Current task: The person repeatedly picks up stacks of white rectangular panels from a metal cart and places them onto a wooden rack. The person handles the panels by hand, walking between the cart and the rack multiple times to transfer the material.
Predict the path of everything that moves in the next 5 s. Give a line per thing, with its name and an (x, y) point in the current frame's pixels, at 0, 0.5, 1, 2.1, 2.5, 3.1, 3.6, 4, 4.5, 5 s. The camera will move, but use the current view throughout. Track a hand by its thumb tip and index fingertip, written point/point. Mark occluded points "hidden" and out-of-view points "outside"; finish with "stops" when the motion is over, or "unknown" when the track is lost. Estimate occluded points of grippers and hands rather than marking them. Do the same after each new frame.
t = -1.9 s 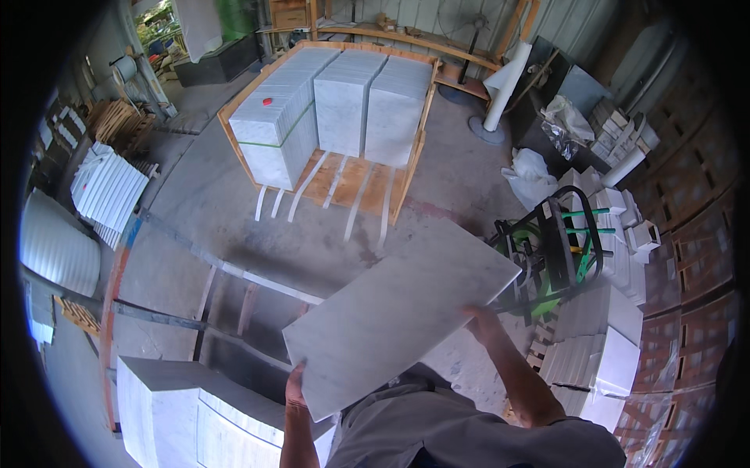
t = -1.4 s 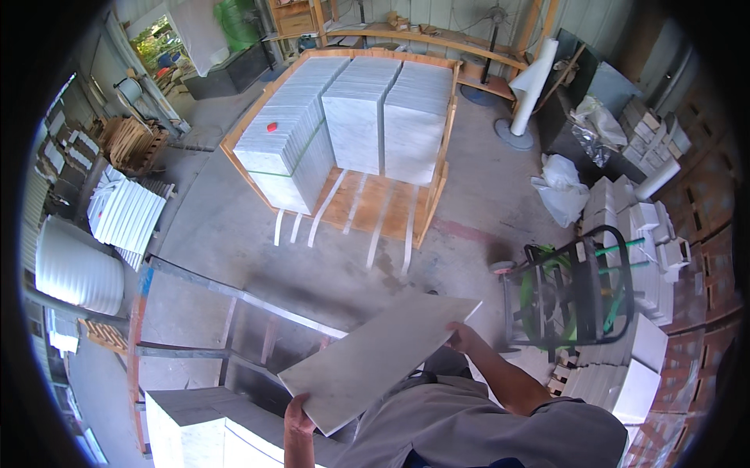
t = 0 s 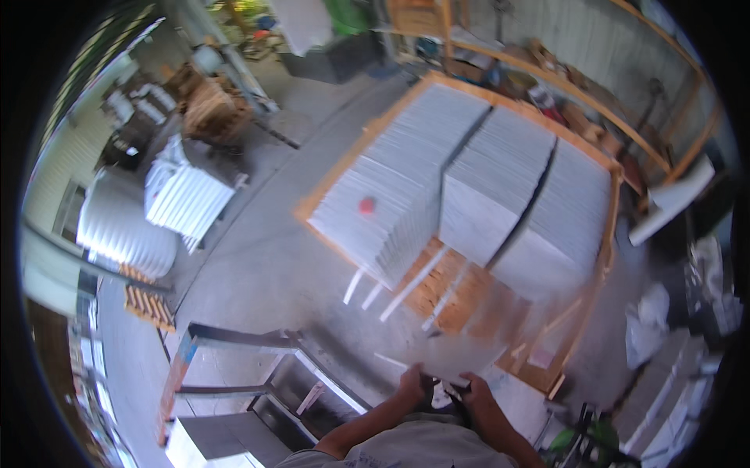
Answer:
white rectangular marble panel: (451, 349) (467, 341) (470, 332) (500, 312) (513, 299) (523, 273) stops
left hand: (423, 366)/(425, 362) (442, 335)/(445, 331) (472, 332)/(468, 325) (505, 297)/(503, 291) (516, 266)/(520, 272) (521, 246)/(517, 261) (396, 384)/(393, 390) (408, 416)/(408, 416) (386, 457)/(389, 459) outside
right hand: (457, 389)/(459, 377) (502, 363)/(498, 360) (510, 348)/(508, 346) (537, 321)/(538, 318) (544, 307)/(540, 304) (502, 365)/(494, 365) (496, 381)/(488, 383) (501, 408)/(498, 404) (536, 437)/(536, 438) (481, 411)/(482, 410)

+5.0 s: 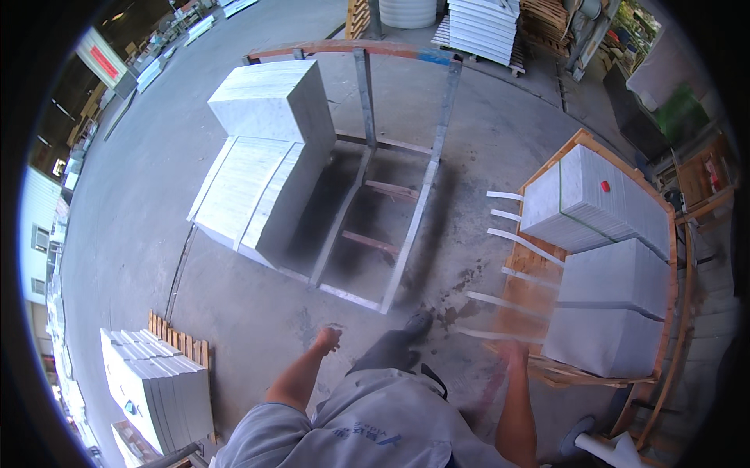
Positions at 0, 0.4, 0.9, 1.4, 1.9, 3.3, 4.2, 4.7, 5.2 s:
left hand: (340, 335)/(341, 337) (299, 380)/(301, 382) (246, 361)/(250, 363) (220, 336)/(226, 338) (198, 291)/(204, 295) (217, 101)/(221, 107) (218, 102)/(217, 110) (215, 107)/(216, 114) (212, 122)/(216, 128)
right hand: (508, 341)/(506, 342) (437, 395)/(435, 397) (393, 382)/(391, 386) (343, 339)/(344, 341) (292, 240)/(295, 243) (301, 100)/(317, 110) (296, 99)/(310, 110) (289, 103)/(300, 117) (270, 118)/(275, 127)

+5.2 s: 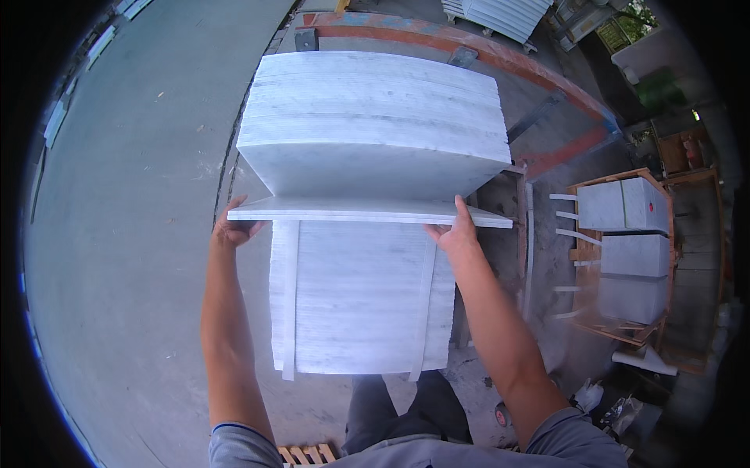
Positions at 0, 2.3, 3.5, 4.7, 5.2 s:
thin stack of white marble panels: (370, 212) (551, 388) (610, 289) (601, 250) (619, 256)
left hand: (243, 195)/(256, 205) (528, 371)/(524, 372) (602, 283)/(600, 271) (613, 238)/(609, 232) (626, 241)/(621, 251)
right hand: (456, 197)/(448, 203) (578, 402)/(575, 398) (631, 298)/(627, 297) (610, 257)/(606, 259) (632, 257)/(630, 257)

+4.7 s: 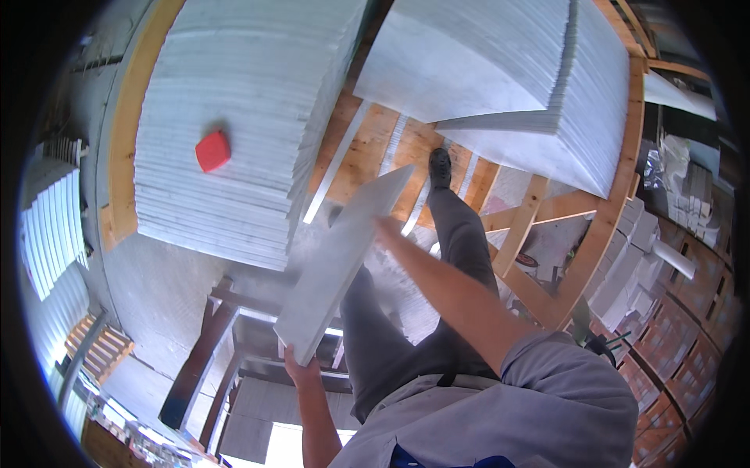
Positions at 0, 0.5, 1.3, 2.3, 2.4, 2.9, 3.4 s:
thin stack of white marble panels: (340, 257) (371, 242) (427, 220) (422, 155) (419, 154) (415, 145) (413, 146)
left hand: (305, 348)/(293, 344) (317, 324)/(340, 313) (355, 263)/(366, 261) (332, 136)/(339, 144) (328, 133)/(335, 141) (315, 118)/(321, 123) (309, 118)/(318, 123)
right hand: (369, 221)/(370, 224) (375, 270)/(370, 272) (475, 207)/(467, 209) (477, 178)/(460, 179) (474, 176)/(457, 178) (472, 166)/(456, 166) (473, 168)/(457, 168)

